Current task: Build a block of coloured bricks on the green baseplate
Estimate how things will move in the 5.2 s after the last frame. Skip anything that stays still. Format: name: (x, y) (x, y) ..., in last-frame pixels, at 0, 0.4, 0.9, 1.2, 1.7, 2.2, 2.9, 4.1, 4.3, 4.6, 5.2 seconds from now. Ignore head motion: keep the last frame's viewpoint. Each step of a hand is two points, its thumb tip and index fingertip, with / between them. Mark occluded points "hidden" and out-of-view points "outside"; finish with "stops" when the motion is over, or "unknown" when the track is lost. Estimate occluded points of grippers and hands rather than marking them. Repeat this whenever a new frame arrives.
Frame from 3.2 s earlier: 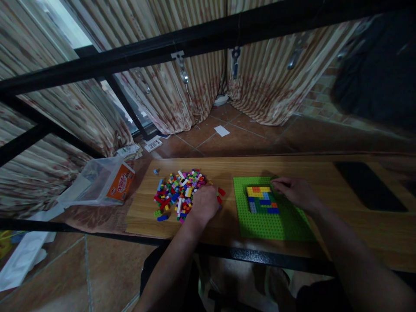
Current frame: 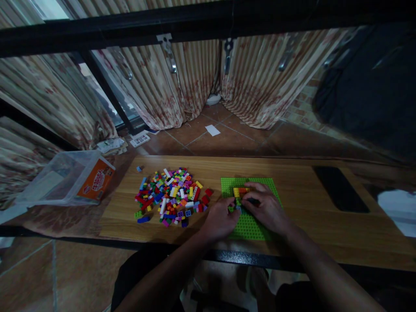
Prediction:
left hand: (238, 211)/(236, 201) (239, 212)/(238, 205) (240, 214)/(238, 204) (238, 219)/(238, 200) (236, 217)/(239, 201) (235, 216)/(240, 202) (237, 215)/(236, 199) (239, 222)/(239, 201) (239, 222)/(240, 202) (239, 222)/(240, 201) (241, 225)/(241, 203)
right hand: (243, 201)/(243, 203) (242, 199)/(241, 203) (241, 198)/(241, 203) (241, 198)/(241, 203) (241, 197)/(240, 202) (241, 197)/(240, 203) (241, 199)/(241, 203) (241, 197)/(240, 203) (242, 192)/(240, 196) (244, 191)/(245, 194) (252, 183)/(257, 199)

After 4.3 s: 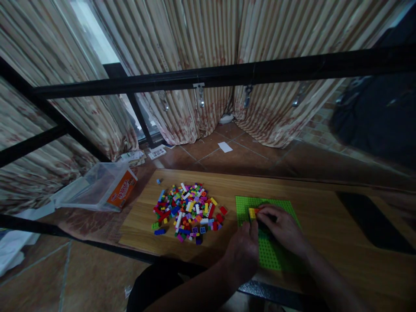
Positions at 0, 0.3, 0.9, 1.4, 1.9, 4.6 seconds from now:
left hand: (256, 245)/(257, 223) (256, 245)/(257, 222) (258, 249)/(258, 224) (258, 251)/(259, 227) (251, 218)/(254, 232) (197, 194)/(197, 203)
right hand: (259, 213)/(257, 216) (262, 212)/(263, 215) (271, 205)/(275, 222) (264, 214)/(263, 214) (254, 221)/(255, 231) unknown

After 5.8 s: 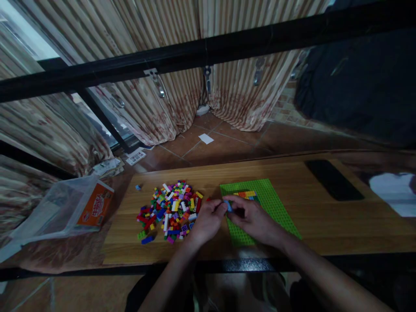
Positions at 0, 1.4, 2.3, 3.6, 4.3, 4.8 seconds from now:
light blue brick: (228, 206) (258, 191) (244, 200) stops
left hand: (227, 205)/(227, 215) (200, 209)/(204, 206) (234, 217)/(236, 202) (239, 220)/(240, 198) stops
right hand: (231, 214)/(221, 200) (265, 192)/(259, 192) (252, 199)/(249, 202) (253, 189)/(251, 188) (247, 192)/(248, 191) (248, 192)/(247, 192)

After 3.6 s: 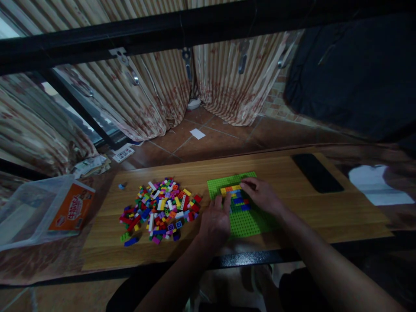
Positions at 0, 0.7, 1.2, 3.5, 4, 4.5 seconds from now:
red brick: (197, 198) (197, 198) (197, 198) hidden (208, 193) (235, 189)
left hand: (227, 216)/(229, 194) (229, 215)/(229, 194) (227, 218)/(229, 194) (197, 204)/(198, 202) (208, 199)/(211, 192) (224, 208)/(223, 192)

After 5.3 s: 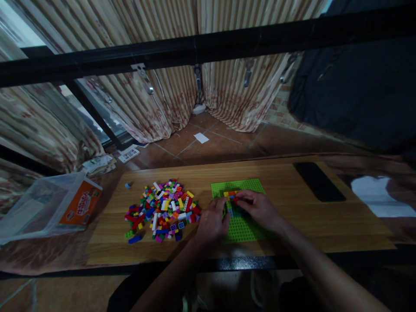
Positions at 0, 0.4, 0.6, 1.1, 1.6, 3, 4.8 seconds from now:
left hand: (227, 215)/(228, 199) (228, 216)/(230, 201) (229, 216)/(230, 202) (229, 217)/(230, 202) (229, 217)/(231, 202) (231, 218)/(232, 203) (229, 222)/(215, 230)
right hand: (237, 202)/(234, 200) (237, 199)/(234, 202) (233, 202)/(232, 200) (233, 199)/(232, 202) (235, 201)/(231, 197) (236, 199)/(233, 200) (162, 204)/(165, 203)

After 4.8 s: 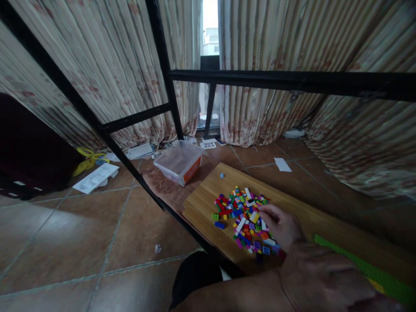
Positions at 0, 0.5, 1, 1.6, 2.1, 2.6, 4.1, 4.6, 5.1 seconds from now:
dark blue brick: hidden hidden hidden (236, 212) (306, 232) (411, 295) (365, 287) stops
left hand: outside/(344, 298) (310, 231)/(286, 240) (361, 296)/(331, 293) (357, 283)/(325, 291) (356, 273)/(339, 281) (336, 281)/(341, 278) (337, 296)/(342, 276) (335, 294)/(346, 276) (336, 296)/(347, 278)
right hand: (260, 211)/(258, 210) (220, 172)/(218, 172) (258, 213)/(256, 215) (236, 214)/(234, 213) (325, 250)/(319, 238) outside/(404, 292) (381, 288)/(377, 281) (378, 282)/(380, 295) (377, 284)/(383, 306)

